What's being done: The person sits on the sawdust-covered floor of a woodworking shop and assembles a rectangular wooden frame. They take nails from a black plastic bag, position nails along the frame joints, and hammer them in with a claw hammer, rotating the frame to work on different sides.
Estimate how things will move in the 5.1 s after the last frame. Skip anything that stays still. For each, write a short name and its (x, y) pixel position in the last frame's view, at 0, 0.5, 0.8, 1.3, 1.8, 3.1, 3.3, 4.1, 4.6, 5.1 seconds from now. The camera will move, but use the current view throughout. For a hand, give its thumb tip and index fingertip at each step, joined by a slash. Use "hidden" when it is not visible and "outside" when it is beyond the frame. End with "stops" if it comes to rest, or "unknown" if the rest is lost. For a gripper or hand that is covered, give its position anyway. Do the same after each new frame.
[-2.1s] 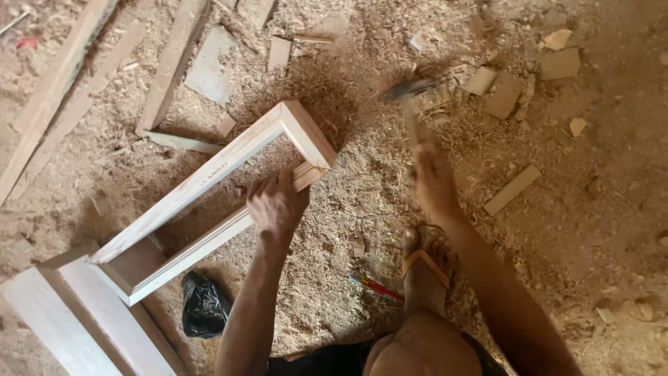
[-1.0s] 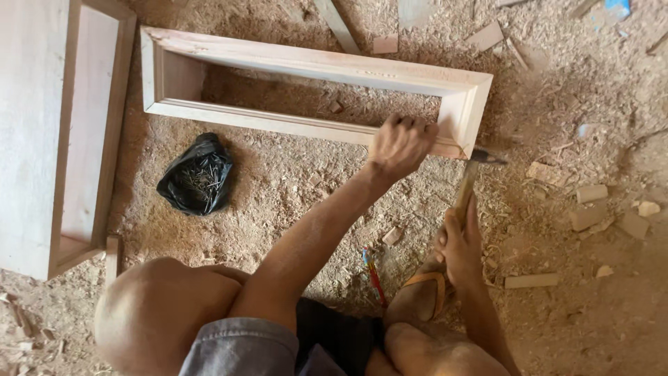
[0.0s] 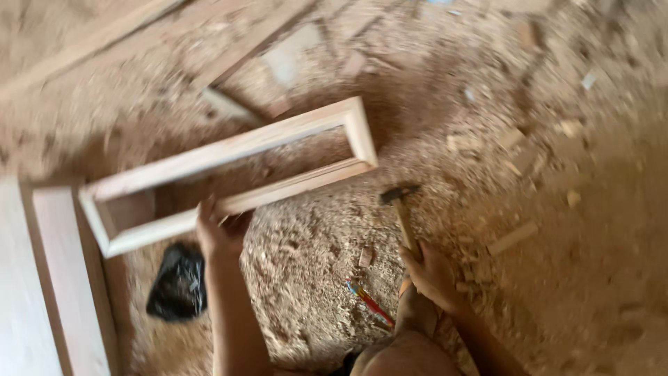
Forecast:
rectangular wooden box frame: (230, 178) (239, 209) (243, 211) (141, 202) (242, 142) (245, 196) (245, 196) (244, 191) (242, 189) (246, 196)
wooden-handled claw hammer: (406, 225) (410, 229) (411, 225) (415, 223) (422, 221) (449, 183) (450, 177) (414, 192) (409, 191) (433, 213)
left hand: (206, 197)/(224, 197) (216, 238)/(222, 221) (222, 235)/(227, 222) (109, 215)/(129, 209) (222, 123)/(208, 94) (288, 162)/(278, 149) (286, 159)/(283, 157) (288, 156)/(288, 151) (293, 154)/(285, 146) (254, 158)/(259, 152)
right hand: (402, 249)/(410, 255) (403, 251)/(403, 251) (404, 247)/(404, 254) (407, 249)/(408, 258) (412, 246)/(412, 253) (449, 211)/(438, 206) (445, 197)/(437, 187) (406, 196)/(401, 187) (401, 192)/(402, 176) (429, 238)/(432, 219)

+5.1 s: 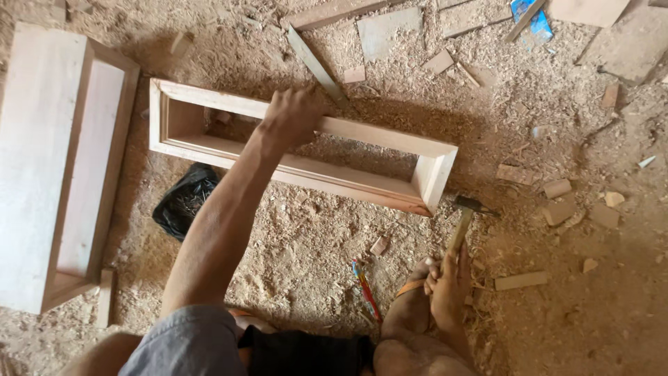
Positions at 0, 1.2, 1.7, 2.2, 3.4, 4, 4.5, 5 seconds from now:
rectangular wooden box frame: (301, 146) (310, 118) (310, 118) (310, 118) (310, 118) (306, 122) stops
wooden-handled claw hammer: (459, 233) (445, 222) (443, 224) (455, 226) (509, 129) (477, 130) (537, 142) (463, 140)
small metal nail: hidden hidden hidden (443, 99) (444, 106) (451, 106) (458, 107) (458, 107)
left hand: (317, 116)/(324, 111) (204, 197)/(197, 201) (188, 182)/(177, 198) (433, 103)/(429, 101) (439, 106)/(437, 103) (390, 97)/(404, 65) (396, 98)/(412, 71) (398, 98)/(411, 74)
right hand: (449, 254)/(455, 238) (431, 244)/(444, 224) (429, 247)/(445, 227) (439, 248)/(452, 228) (488, 164)/(519, 138) (478, 158)/(499, 126) (507, 181)/(543, 164) (457, 174)/(480, 145)

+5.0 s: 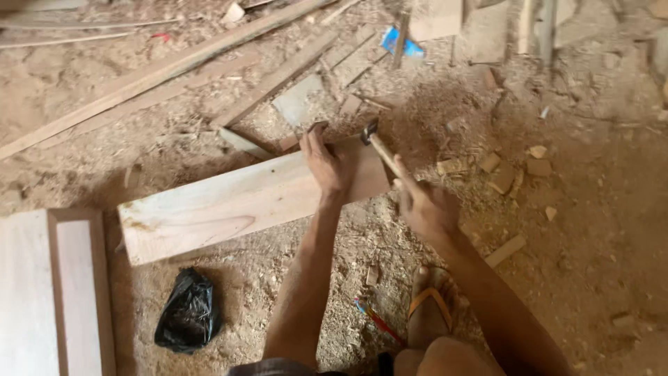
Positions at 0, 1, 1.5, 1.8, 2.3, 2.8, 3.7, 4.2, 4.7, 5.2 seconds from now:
wooden-handled claw hammer: (389, 159) (381, 156) (382, 156) (388, 159) (440, 201) (451, 202) (507, 210) (408, 207) (424, 202) (413, 198)
small metal nail: hidden hidden hidden (135, 249) (373, 192) (405, 186) (366, 180) stops
left hand: (325, 147)/(325, 126) (187, 303)/(184, 303) (162, 302)/(156, 299) (176, 214)/(171, 206) (380, 165)/(372, 160) (382, 180)/(378, 176) (355, 182)/(359, 144) (348, 172)/(343, 143) (347, 178)/(346, 144) (353, 175)/(347, 143)
right hand: (398, 187)/(404, 158) (390, 183)/(393, 151) (394, 183)/(395, 153) (395, 179)/(396, 150) (441, 229)/(451, 201) (455, 235)/(464, 207) (483, 241)/(514, 212) (424, 230)/(425, 203) (433, 229)/(439, 206) (423, 226)/(425, 198)

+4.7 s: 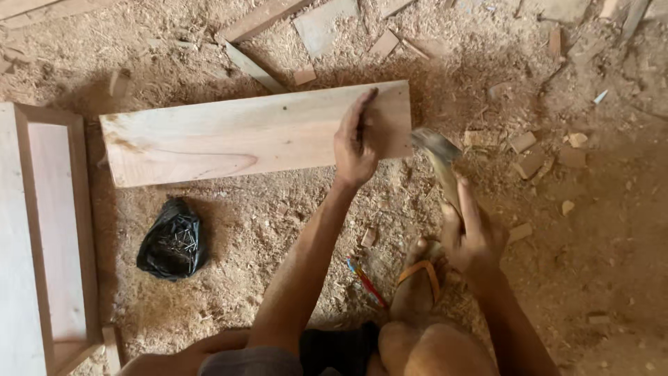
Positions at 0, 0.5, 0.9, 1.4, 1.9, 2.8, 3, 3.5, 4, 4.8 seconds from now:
rectangular wooden box frame: (258, 134) (256, 135) (267, 130) (258, 114) (267, 140) (270, 150) (269, 150) (268, 152) (280, 136) (277, 138)
wooden-handled claw hammer: (446, 175) (431, 168) (423, 227) (403, 233) (413, 226) (435, 222) (437, 221) (440, 219) (434, 222) (437, 189)
left hand: (363, 132)/(371, 93) (371, 131)/(373, 91) (343, 170)/(348, 145) (260, 119)/(285, 80) (277, 118)/(291, 97) (290, 128)/(302, 113) (289, 129)/(302, 111) (280, 139)/(298, 116) (344, 129)/(314, 85) (347, 165)/(328, 163)
right hand: (448, 205)/(461, 182) (434, 199)/(444, 170) (417, 252)/(424, 244) (408, 257)/(418, 236) (413, 253)/(425, 239) (431, 248)/(434, 240) (432, 248)/(433, 239) (434, 244)/(432, 242) (429, 248)/(430, 241) (437, 210)/(442, 189)

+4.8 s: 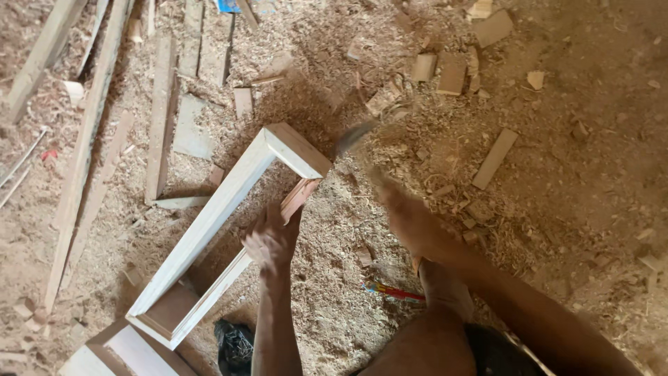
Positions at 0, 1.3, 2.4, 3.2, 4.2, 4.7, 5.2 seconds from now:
rectangular wooden box frame: (228, 235) (229, 231) (241, 222) (249, 218) (217, 204) (240, 236) (246, 246)
wooden-handled claw hammer: (373, 172) (343, 188) (406, 164) (378, 216) (388, 200) (395, 183) (407, 186)
left hand: (298, 205)/(282, 217) (294, 210)/(271, 219) (293, 214)/(267, 219) (297, 212)/(265, 204) (259, 205)/(232, 196) (287, 210)/(288, 206) (293, 208)/(298, 205)
right hand: (384, 195)/(381, 166) (370, 217)/(362, 188) (406, 197)/(411, 181) (383, 238)/(389, 222) (389, 225)/(393, 217) (399, 213)/(401, 216) (411, 206)/(415, 215)

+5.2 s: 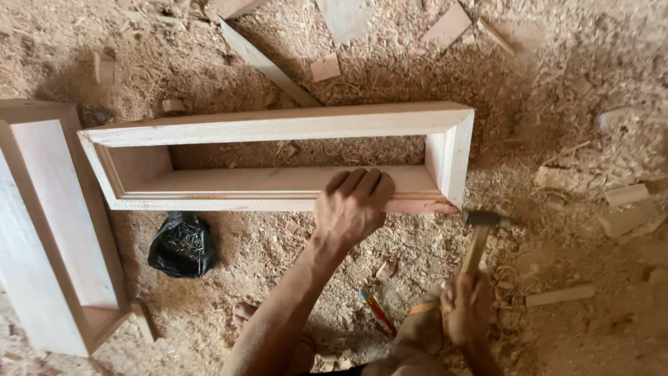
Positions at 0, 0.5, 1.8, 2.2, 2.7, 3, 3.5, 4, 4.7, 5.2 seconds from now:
rectangular wooden box frame: (280, 159) (271, 185) (267, 166) (256, 158) (280, 154) (274, 169) (279, 178) stops
wooden-handled claw hammer: (475, 251) (483, 271) (484, 267) (480, 264) (468, 258) (466, 250) (469, 236) (470, 232) (464, 246) (528, 246)
small metal nail: hidden hidden hidden hidden hidden hidden hidden hidden (413, 194) (443, 153)
left hand: (376, 184)/(382, 184) (396, 208)/(393, 202) (398, 193)/(393, 187) (402, 188)/(384, 178) (320, 156)/(277, 144) (310, 89)/(291, 77) (148, 190)/(141, 197) (175, 230)/(172, 223) (406, 200)/(407, 188) (446, 157)/(443, 148)
right hand: (466, 272)/(455, 274) (455, 287)/(457, 291) (461, 282)/(464, 285) (459, 281)/(459, 282) (451, 281)/(450, 278) (449, 276)/(450, 275) (447, 259)/(453, 257) (448, 257)/(463, 257) (445, 271)/(446, 273) (509, 279)/(503, 269)

